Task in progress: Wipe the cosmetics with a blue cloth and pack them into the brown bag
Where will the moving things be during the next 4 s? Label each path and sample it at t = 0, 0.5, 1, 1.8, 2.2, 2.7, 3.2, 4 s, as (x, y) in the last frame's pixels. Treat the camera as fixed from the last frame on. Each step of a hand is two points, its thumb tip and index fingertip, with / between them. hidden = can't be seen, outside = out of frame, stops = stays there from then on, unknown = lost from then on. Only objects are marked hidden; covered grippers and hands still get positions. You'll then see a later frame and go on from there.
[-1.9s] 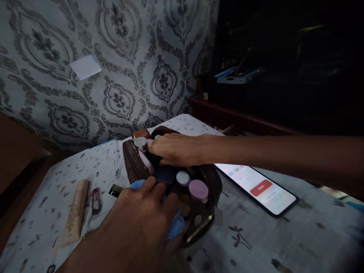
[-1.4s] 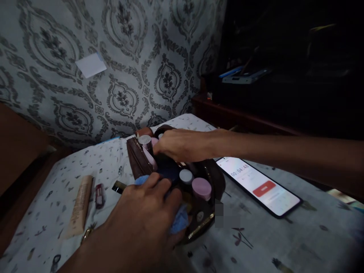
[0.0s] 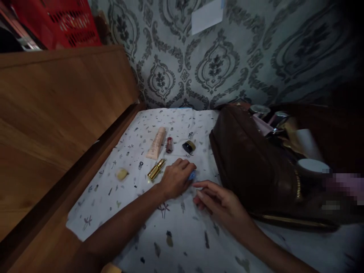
blue cloth: (192, 176) (193, 170) (190, 149) hidden hidden hidden (184, 197) (184, 189)
small black jar: (189, 146) (189, 146) (192, 147) (198, 193) (196, 195) (193, 198) (191, 200) (195, 194)
left hand: (192, 178)/(195, 170) (189, 172)/(195, 162) (194, 149)/(193, 141) unknown
right hand: (196, 192)/(191, 189) (197, 194)/(192, 195) (202, 196)/(193, 193) (203, 196)/(196, 180) (193, 202)/(187, 181) (182, 210)/(179, 192) (197, 215)/(192, 190) (195, 205)/(195, 184)

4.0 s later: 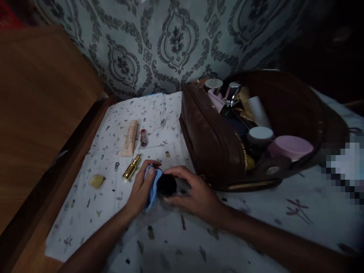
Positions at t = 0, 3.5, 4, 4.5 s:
blue cloth: (152, 186) (190, 218) (136, 170) (130, 177)
left hand: (155, 167)/(160, 168) (207, 222)/(212, 227) (140, 168)/(143, 162) (136, 176)/(135, 168)

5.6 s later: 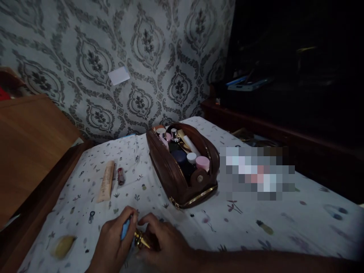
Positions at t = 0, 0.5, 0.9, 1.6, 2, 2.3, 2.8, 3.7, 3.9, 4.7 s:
blue cloth: (125, 229) (126, 232) (123, 233) (123, 240) (126, 233) (140, 235) (141, 238) (124, 246) (123, 243) (155, 185)
gold bottle: (143, 240) (139, 226) (133, 228) (135, 232) (133, 227) (145, 217) (152, 220) (144, 231) (147, 229) (196, 154)
left hand: (137, 216)/(138, 224) (135, 204)/(139, 210) (134, 214)/(138, 209) (134, 217)/(139, 211) (130, 217)/(135, 202) (146, 229)/(144, 208) (146, 229)/(149, 218) (128, 210)/(132, 213) (134, 201)/(137, 202) (159, 187)/(177, 174)
right hand: (137, 259)/(142, 237) (139, 239)/(143, 231) (137, 239)/(139, 229) (136, 248)/(144, 229) (137, 243)/(140, 230) (141, 243)/(143, 224) (143, 230)/(154, 228) (147, 236)/(145, 227) (159, 225)/(154, 213) (194, 151)/(184, 149)

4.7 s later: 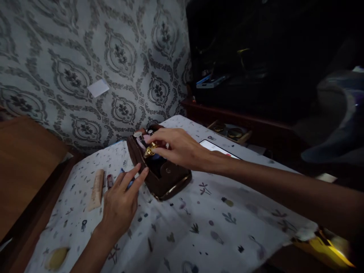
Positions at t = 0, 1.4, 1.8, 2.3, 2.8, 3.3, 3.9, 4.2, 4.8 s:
blue cloth: (129, 182) (124, 178) (126, 179) (127, 179) (126, 182) (121, 189) (116, 196) (115, 198) (121, 222)
gold bottle: (151, 150) (145, 150) (148, 158) hidden hidden hidden hidden hidden hidden
red lip tint tube: (110, 181) (110, 181) (110, 181) (110, 181) (110, 181) (110, 181) (116, 184) (120, 185) (134, 219)
left hand: (133, 183)/(147, 169) (128, 189)/(146, 173) (126, 192)/(145, 174) (128, 189)/(147, 171) (126, 188)/(147, 172) (128, 198)/(139, 176) (111, 185)/(112, 178) (117, 196)/(116, 181) (124, 210)/(125, 204)
right hand: (155, 148)/(147, 147) (149, 152)/(146, 151) (151, 158)/(149, 159) (153, 158)/(150, 160) (154, 159)/(149, 160) (148, 147)/(148, 153) (133, 221)/(139, 225) (123, 208)/(125, 199) (121, 215)/(124, 222)

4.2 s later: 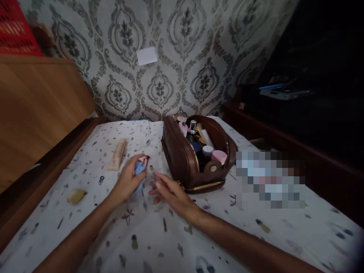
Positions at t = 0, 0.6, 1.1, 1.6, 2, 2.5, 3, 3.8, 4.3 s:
blue cloth: (140, 170) (146, 193) (144, 197) (138, 195) (139, 195) (139, 197) (151, 208) (151, 206) (168, 203)
red lip tint tube: (145, 160) (155, 196) (151, 187) (148, 196) (150, 200) (152, 200) (155, 192) (164, 192) (185, 176)
left hand: (143, 169)/(145, 155) (152, 185)/(151, 180) (153, 190)/(150, 174) (145, 179)/(149, 182) (146, 180)/(147, 187) (146, 181)/(151, 183) (161, 219)/(151, 176) (154, 206)/(154, 179) (177, 199)/(169, 170)
right hand: (153, 183)/(150, 175) (153, 189)/(147, 194) (153, 193)/(150, 192) (149, 206)/(144, 194) (150, 209)/(146, 190) (152, 205)/(149, 193) (157, 198)/(157, 192) (155, 200)/(159, 195) (180, 181)/(183, 166)

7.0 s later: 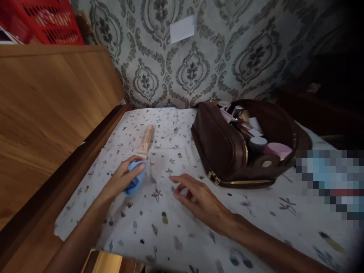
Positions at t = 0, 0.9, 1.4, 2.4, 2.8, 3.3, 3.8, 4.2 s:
blue cloth: (134, 177) (179, 190) (180, 189) (177, 187) (179, 189) (181, 190) (172, 183) (179, 188)
small yellow cosmetic pot: (137, 174) (183, 180) (184, 179) (182, 177) (183, 182) (184, 180) (183, 185) (184, 179)
left hand: (145, 164)/(144, 164) (187, 184)/(185, 176) (188, 185)/(187, 176) (187, 185)/(179, 175) (194, 195)/(184, 174) (189, 186)/(186, 181) (179, 171)/(175, 178) (189, 189)/(187, 167)
right hand: (177, 192)/(167, 181) (185, 189)/(187, 180) (187, 189)/(187, 179) (192, 177)/(185, 171) (192, 182)/(183, 174) (189, 185)/(188, 178) (186, 191)/(186, 181) (191, 180)/(183, 170)

